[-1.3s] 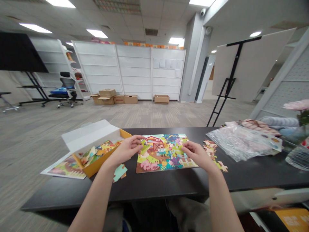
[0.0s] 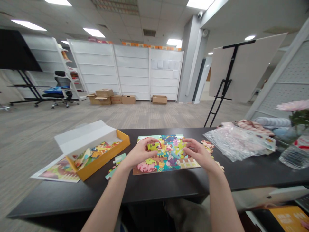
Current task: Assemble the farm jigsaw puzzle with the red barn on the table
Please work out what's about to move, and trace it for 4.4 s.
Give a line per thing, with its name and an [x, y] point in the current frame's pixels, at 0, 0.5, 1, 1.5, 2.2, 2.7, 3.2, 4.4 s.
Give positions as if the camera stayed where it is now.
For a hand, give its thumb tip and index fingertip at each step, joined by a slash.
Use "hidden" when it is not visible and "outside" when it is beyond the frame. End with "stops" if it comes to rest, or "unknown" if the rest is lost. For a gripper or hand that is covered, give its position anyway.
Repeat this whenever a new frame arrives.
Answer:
yellow-green puzzle piece with dark markings: [153, 147] [149, 141] [162, 133] [176, 138] [179, 140] [180, 141] [181, 140] hidden
yellow-green puzzle piece: [180, 148] [189, 141] [200, 139] [201, 139] [202, 140] [199, 141] [193, 142] [166, 138]
left hand: [159, 152]/[160, 143] [154, 145]/[154, 138] [162, 133]/[162, 131] [175, 138]/[176, 136] [177, 143]/[177, 140] [178, 142]/[178, 140] [163, 143]/[163, 142] [143, 154]/[145, 155]
right hand: [183, 148]/[182, 143] [191, 139]/[192, 137] [204, 139]/[203, 137] [204, 138]/[203, 137] [206, 138]/[205, 137] [204, 139]/[201, 138] [197, 143]/[198, 144] [168, 139]/[167, 136]

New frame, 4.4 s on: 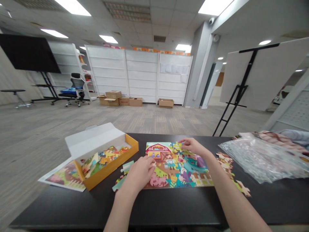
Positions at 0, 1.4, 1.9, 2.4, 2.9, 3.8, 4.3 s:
right hand: [180, 148]/[179, 145] [177, 151]/[175, 152] [182, 148]/[181, 149] [186, 155]/[178, 151] [186, 154]/[179, 151] [185, 154]/[182, 151] [185, 154]/[183, 152]

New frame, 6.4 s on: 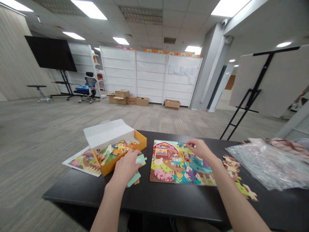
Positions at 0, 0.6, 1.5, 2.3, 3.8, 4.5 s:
light teal puzzle piece with a pale patch: [141, 160] [170, 154] [187, 142] [182, 143] [179, 144] [179, 144]
left hand: [138, 163]/[140, 155] [163, 156]/[168, 151] [160, 165]/[161, 161] [160, 165]/[162, 162] [161, 165]/[162, 162] [131, 182]/[132, 170]
right hand: [187, 145]/[186, 147] [170, 156]/[167, 152] [192, 143]/[188, 140] [187, 143]/[182, 141] [180, 149]/[179, 149] [185, 142]/[184, 145]

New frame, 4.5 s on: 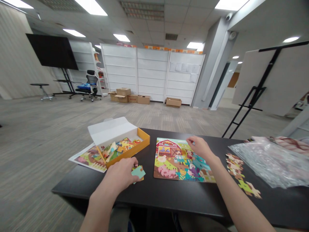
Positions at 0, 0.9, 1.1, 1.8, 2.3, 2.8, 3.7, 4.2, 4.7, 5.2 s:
light teal puzzle piece with a green tab: [138, 172] [170, 149] [176, 151] [194, 141] [191, 143] stops
left hand: [136, 178]/[136, 166] [173, 149]/[169, 151] [176, 151]/[175, 151] [164, 163]/[165, 156] [164, 163]/[165, 159] [164, 163]/[165, 159] [164, 163]/[165, 158] [164, 163]/[165, 159] stops
right hand: [188, 140]/[186, 142] [181, 144]/[178, 144] [180, 149]/[177, 143] [197, 140]/[194, 138] [194, 143]/[191, 141] [194, 144]/[192, 142] [195, 144]/[195, 142] [202, 139]/[199, 137] [238, 154]/[237, 156] [236, 161]/[233, 160]

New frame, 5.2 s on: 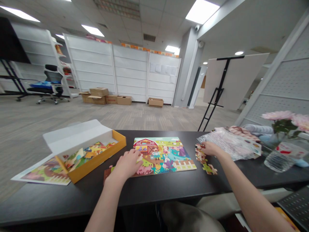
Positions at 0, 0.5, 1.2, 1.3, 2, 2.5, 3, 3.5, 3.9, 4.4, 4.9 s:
brown and pink puzzle piece: [200, 146] [201, 143] [183, 140] [170, 145] [156, 156] [175, 151] [173, 149] [173, 149] [171, 151] stops
left hand: [141, 160]/[140, 156] [140, 162]/[140, 157] [142, 158]/[143, 156] [147, 156]/[148, 153] [153, 162]/[155, 151] [150, 160]/[152, 157] [152, 161]/[152, 159] stops
right hand: [203, 150]/[201, 149] [204, 149]/[201, 145] [185, 138]/[185, 138] [172, 142]/[174, 140] [159, 153]/[160, 148] [180, 149]/[180, 149] [178, 147]/[177, 146] [174, 150]/[172, 149] [172, 153]/[169, 151] [170, 155]/[168, 149] [169, 154]/[167, 150]

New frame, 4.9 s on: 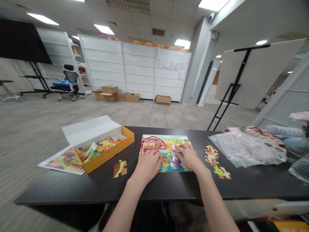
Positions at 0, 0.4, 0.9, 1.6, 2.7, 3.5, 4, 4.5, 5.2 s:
brown puzzle piece with a lime green stripe: [120, 169] [120, 169] [122, 168] [145, 149] [166, 142] [165, 144] [160, 150] [160, 150] [162, 153]
left hand: [161, 160]/[161, 158] [158, 159]/[160, 158] [119, 173]/[121, 165] [147, 149]/[143, 148] [168, 142]/[166, 139] [162, 145]/[161, 143] [152, 153]/[150, 153] [158, 156]/[155, 151] [160, 150]/[158, 147]
right hand: [177, 152]/[175, 148] [179, 151]/[177, 150] [180, 151]/[178, 151] [181, 144]/[179, 143] [169, 141]/[168, 142] [166, 146]/[170, 153] [166, 145]/[168, 156] [165, 146]/[168, 156] [165, 152]/[162, 146]

